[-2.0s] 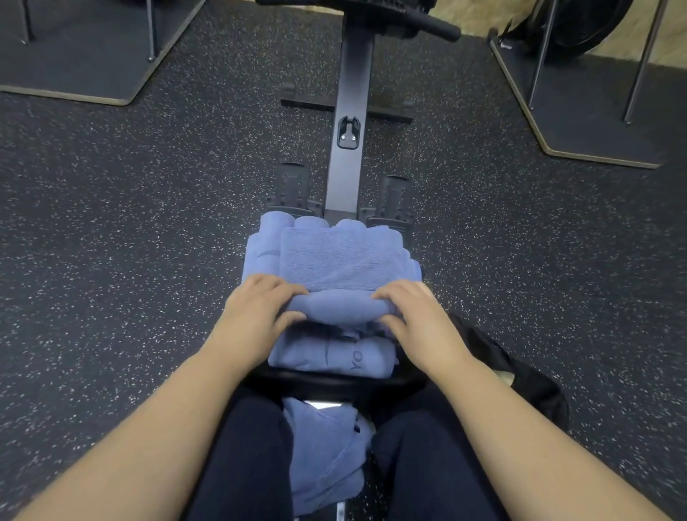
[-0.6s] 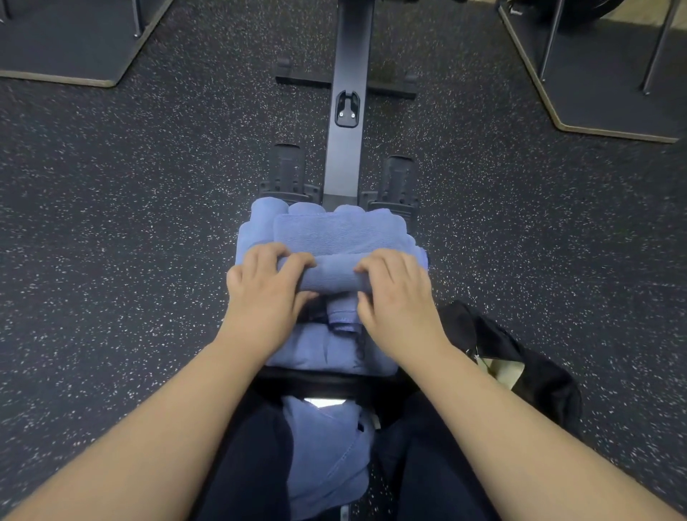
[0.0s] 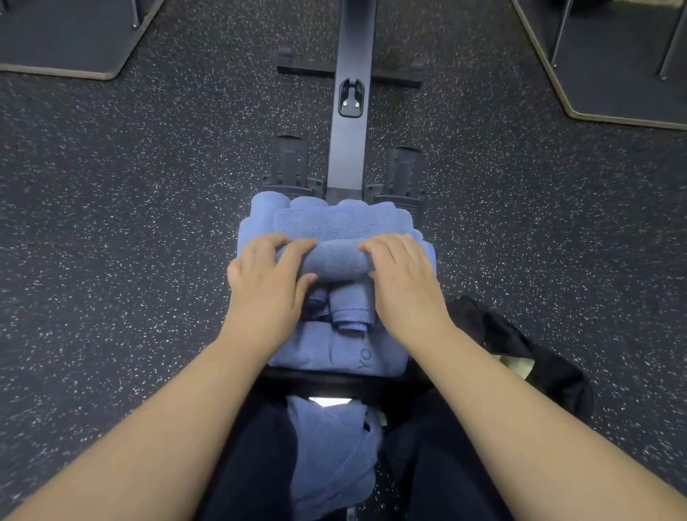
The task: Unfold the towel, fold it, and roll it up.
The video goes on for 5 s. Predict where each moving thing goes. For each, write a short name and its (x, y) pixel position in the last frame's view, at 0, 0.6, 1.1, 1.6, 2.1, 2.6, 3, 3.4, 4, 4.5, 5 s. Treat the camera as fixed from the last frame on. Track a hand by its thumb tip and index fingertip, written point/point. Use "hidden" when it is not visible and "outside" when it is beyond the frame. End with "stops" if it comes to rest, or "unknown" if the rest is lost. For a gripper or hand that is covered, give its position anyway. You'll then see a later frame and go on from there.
blue microfiber towel: (338, 256) (337, 247) (329, 236) (323, 204) (308, 230) (319, 251) (317, 231) (288, 226) (281, 230) stops
left hand: (310, 272)/(308, 243) (304, 277)/(317, 245) (305, 252)/(306, 224) (335, 242)/(342, 197) (333, 242)/(305, 175) (332, 273)/(319, 200) (260, 246)/(261, 213) (270, 233)/(286, 231) (287, 236)/(278, 217) (297, 254)/(268, 196) (297, 249)/(264, 195)
right hand: (380, 268)/(363, 251) (377, 248)/(360, 237) (356, 258)/(346, 230) (349, 239)/(354, 207) (333, 243)/(326, 221) (317, 249)/(310, 203) (319, 228)/(311, 187) (288, 213)/(285, 178) (287, 224)/(283, 193) (289, 229)/(286, 197) (298, 245)/(293, 208)

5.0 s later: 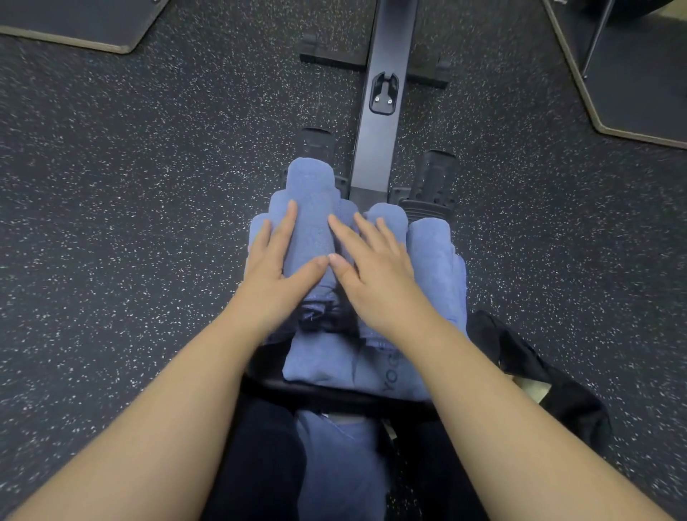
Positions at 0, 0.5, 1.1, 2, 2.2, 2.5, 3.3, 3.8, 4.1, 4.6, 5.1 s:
blue microfiber towel: (311, 238) (313, 237) (319, 237) (327, 238) (330, 237) (324, 240) (335, 317) stops
blue microfiber towel: (341, 466) (341, 466) (341, 466) (341, 466) (341, 466) (341, 466) (341, 466) (341, 466) (343, 468) (353, 477) outside
left hand: (330, 258)/(298, 195) (302, 235)/(282, 196) (315, 246)/(284, 199) (321, 240)/(287, 203) (319, 242)/(291, 197) (325, 253)/(304, 197) (346, 425)/(337, 343) (329, 489)/(343, 428) (342, 515)/(350, 480) outside outside
right hand: (330, 252)/(326, 210) (323, 254)/(318, 211) (316, 269)/(315, 232) (320, 270)/(322, 230) (326, 268)/(322, 225) (333, 277)/(330, 227) (364, 436)/(371, 364) (376, 514)/(358, 449) (392, 502)/(367, 471) (379, 489)/(380, 478) outside

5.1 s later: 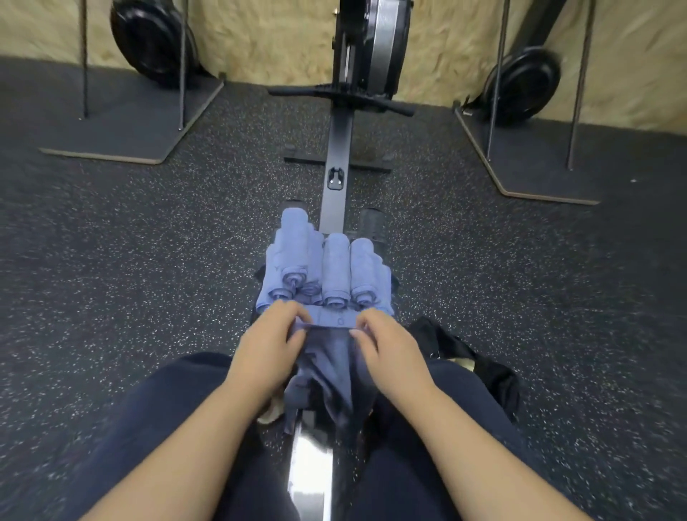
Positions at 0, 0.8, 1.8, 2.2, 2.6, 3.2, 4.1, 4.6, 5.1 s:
blue microfiber towel: (331, 376) (323, 325) (341, 387) (324, 396) (340, 436) (290, 359) (327, 401) (342, 454) (332, 454)
left hand: (302, 330)/(309, 325) (271, 271)/(262, 270) (269, 209)/(293, 223) (258, 251)/(266, 236) (340, 288)/(353, 259) (175, 194)/(184, 187) (342, 341)/(383, 322) (354, 319)/(343, 342) (356, 309)/(343, 330)
right hand: (352, 329)/(358, 335) (387, 245)/(393, 261) (391, 288)/(428, 258) (391, 284)/(424, 267) (362, 310)/(356, 270) (378, 314)/(383, 320) (347, 286)/(353, 287) (385, 287)/(384, 255) (368, 307)/(351, 285)

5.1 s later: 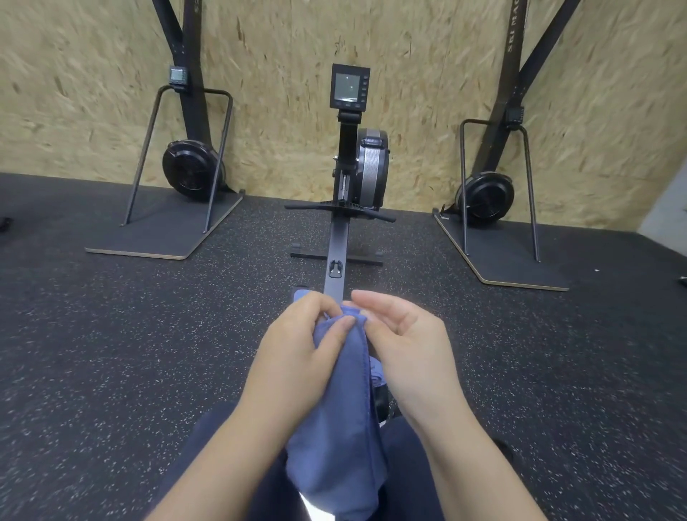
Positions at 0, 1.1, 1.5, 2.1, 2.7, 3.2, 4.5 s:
blue microfiber towel: (339, 414) (346, 386) (353, 361) (348, 367) (354, 376) (348, 382) (339, 412)
left hand: (350, 316)/(345, 324) (314, 323)/(313, 325) (274, 321)/(275, 321) (266, 319)/(273, 324) (281, 311)/(275, 319) (338, 324)/(357, 330) (367, 329)/(359, 332)
right hand: (356, 315)/(348, 298) (408, 300)/(398, 296) (451, 294)/(445, 289) (446, 307)/(432, 303) (452, 319)/(443, 322) (388, 330)/(375, 332) (351, 340)/(341, 325)

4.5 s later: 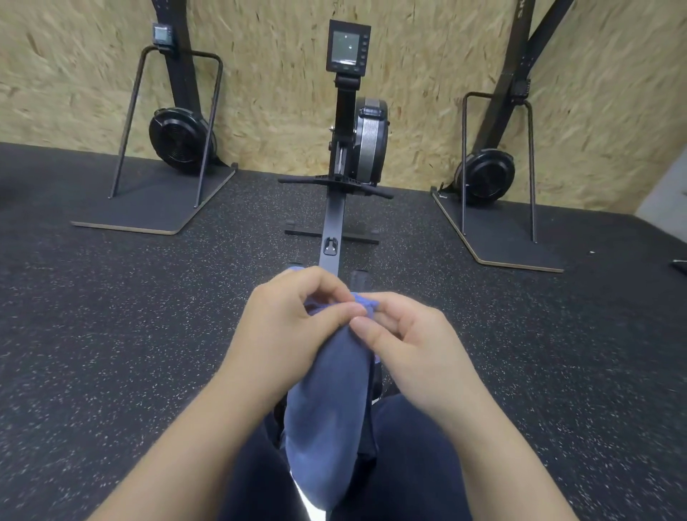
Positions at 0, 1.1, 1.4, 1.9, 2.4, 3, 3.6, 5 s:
blue microfiber towel: (331, 397) (332, 304) (333, 332) (335, 335) (337, 298) (336, 286) (336, 296) (333, 305)
left hand: (363, 307)/(355, 310) (320, 262)/(317, 259) (315, 301)/(300, 289) (308, 312)/(310, 306) (313, 264)/(310, 261) (317, 230)/(316, 229) (315, 247)/(314, 244) (313, 325)/(316, 322)
right hand: (346, 319)/(335, 302) (393, 247)/(384, 246) (383, 273)/(375, 271) (370, 313)/(368, 304) (368, 270)/(366, 266) (367, 244)/(363, 243) (362, 256)/(357, 255) (351, 331)/(343, 323)

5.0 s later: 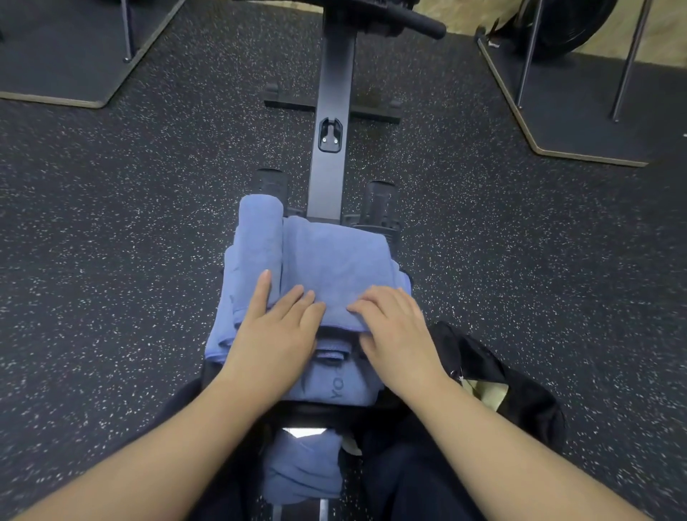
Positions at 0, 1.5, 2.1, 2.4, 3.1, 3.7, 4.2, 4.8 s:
left hand: (296, 318)/(303, 305) (287, 309)/(295, 307) (289, 303)/(301, 305) (295, 310)/(301, 312) (286, 295)/(294, 299) (290, 280)/(296, 286) (307, 287)/(303, 282) (294, 285)/(303, 270)
right hand: (370, 329)/(353, 309) (374, 323)/(373, 320) (362, 314)/(369, 306) (368, 308)/(371, 307) (370, 283)/(369, 288) (373, 291)/(364, 288) (367, 287)/(362, 273) (361, 287)/(367, 271)

